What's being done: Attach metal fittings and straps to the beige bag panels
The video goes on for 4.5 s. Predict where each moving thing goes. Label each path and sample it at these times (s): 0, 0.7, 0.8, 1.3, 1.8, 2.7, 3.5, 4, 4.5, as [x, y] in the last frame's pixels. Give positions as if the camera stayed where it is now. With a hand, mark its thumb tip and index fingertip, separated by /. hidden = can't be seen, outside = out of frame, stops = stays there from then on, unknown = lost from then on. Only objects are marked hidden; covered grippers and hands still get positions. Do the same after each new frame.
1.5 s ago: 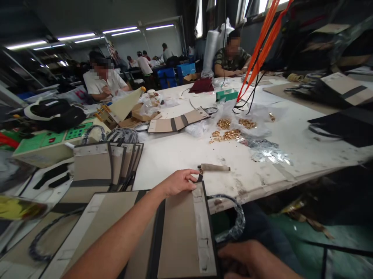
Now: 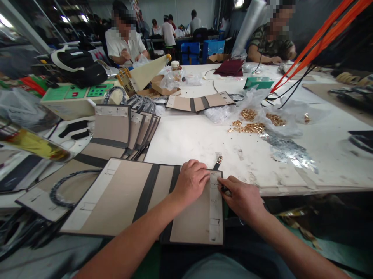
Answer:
beige bag panel with black stripes: [149, 201] [153, 199] [155, 196] [155, 192] [160, 187] [146, 207] [146, 205] [146, 206] [151, 206]
hand tool with wrapped handle: [226, 190] [237, 194] [235, 193] [238, 181] [313, 163] [232, 174] [220, 172] [228, 167] [215, 174]
small silver metal plate: hidden hidden hidden hidden [297, 157] [219, 176] [212, 177] stops
left hand: [210, 178]/[212, 176] [207, 188]/[212, 175] [206, 187]/[211, 175] [206, 185]/[211, 174] [207, 186]/[210, 172] [207, 191]/[209, 175] stops
right hand: [223, 188]/[218, 181] [224, 192]/[216, 181] [223, 191]/[216, 182] [231, 179]/[228, 175] [305, 163]/[304, 164] [224, 178]/[222, 180] [216, 177]/[214, 178] [215, 168]/[221, 174] [218, 154]/[223, 170]

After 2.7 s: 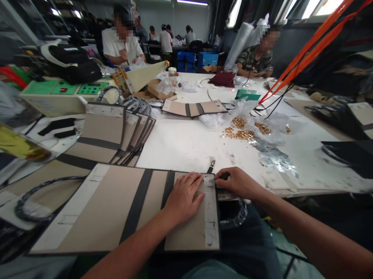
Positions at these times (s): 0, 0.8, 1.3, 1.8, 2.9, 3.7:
beige bag panel with black stripes: [139, 211] [139, 210] [139, 210] [144, 210] [145, 212] [147, 211]
hand tool with wrapped handle: [226, 177] [214, 175] [222, 170] [211, 176] [204, 174] [213, 179]
small silver metal plate: [213, 180] [205, 181] stops
left hand: [202, 194]/[204, 178] [202, 196]/[203, 178] [202, 196]/[204, 178] [204, 196]/[204, 178] [204, 197]/[204, 179] [210, 262]/[211, 212]
right hand: [219, 181]/[216, 183] [211, 180]/[208, 181] [210, 171]/[215, 177] [214, 156]/[218, 172] [206, 160]/[213, 179] [202, 166]/[211, 183]

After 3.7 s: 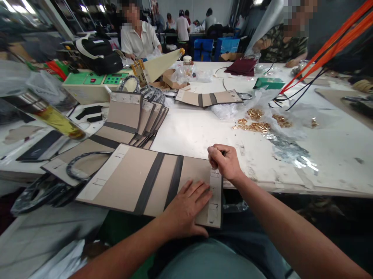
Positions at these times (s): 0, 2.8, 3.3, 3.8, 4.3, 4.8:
beige bag panel with black stripes: [157, 184] [158, 180] [161, 178] stops
hand tool with wrapped handle: [217, 160] [266, 169] [225, 179] [220, 176] stops
small silver metal plate: hidden [244, 155] [215, 185] stops
left hand: [209, 233]/[213, 193] [207, 223]/[215, 191] stops
right hand: [207, 147]/[214, 164] [246, 163]/[244, 165] [219, 182]/[214, 183] stops

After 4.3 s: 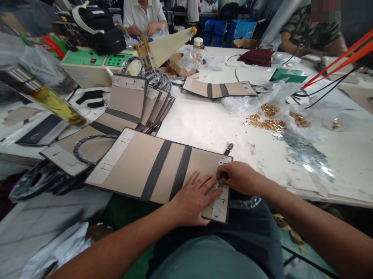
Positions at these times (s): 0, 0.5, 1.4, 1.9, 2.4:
hand tool with wrapped handle: [224, 176] [226, 178] [235, 179] [229, 179] [219, 177]
right hand: [225, 181]/[220, 181] [226, 180]/[220, 181] [257, 159]/[254, 175] [241, 162]/[239, 180] [220, 159]/[225, 180]

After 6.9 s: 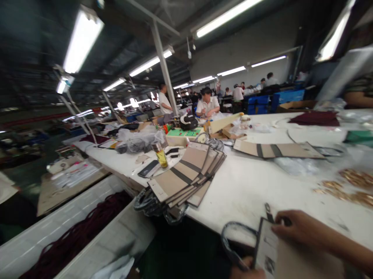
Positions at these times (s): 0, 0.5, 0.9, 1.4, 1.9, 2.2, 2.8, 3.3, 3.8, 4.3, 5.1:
beige bag panel with black stripes: [315, 262] outside outside outside outside outside outside outside outside outside outside
hand tool with wrapped handle: [286, 222] [301, 239] [290, 238] [272, 232] [255, 228] [263, 235] [294, 229] [344, 264] [347, 269] [347, 266] outside
right hand: [271, 221]/[277, 225] [307, 211]/[315, 234] [315, 211]/[315, 230] [267, 209]/[277, 233] [255, 207]/[269, 231] [263, 213]/[278, 240] [283, 228]/[283, 230] [286, 222]/[285, 226] [287, 233]/[284, 231] [284, 232]/[279, 224] outside

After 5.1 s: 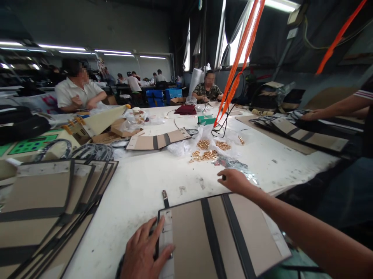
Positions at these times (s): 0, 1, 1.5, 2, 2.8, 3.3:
beige bag panel with black stripes: [221, 240] [223, 252] [222, 265] [219, 265] [220, 225] [223, 216]
hand tool with wrapped handle: [224, 177] [206, 187] [186, 213] [175, 217] hidden hidden
small silver metal plate: hidden [198, 198] [176, 224] [164, 230] [166, 218] hidden
left hand: [164, 243]/[163, 220] [171, 256]/[164, 224] [173, 259]/[163, 228] [173, 258]/[162, 228] [165, 239]/[162, 218] unknown
right hand: [219, 181]/[217, 177] [200, 195]/[203, 198] [176, 222]/[184, 224] [169, 227]/[175, 230] [169, 218]/[170, 213] [170, 219]/[170, 213]

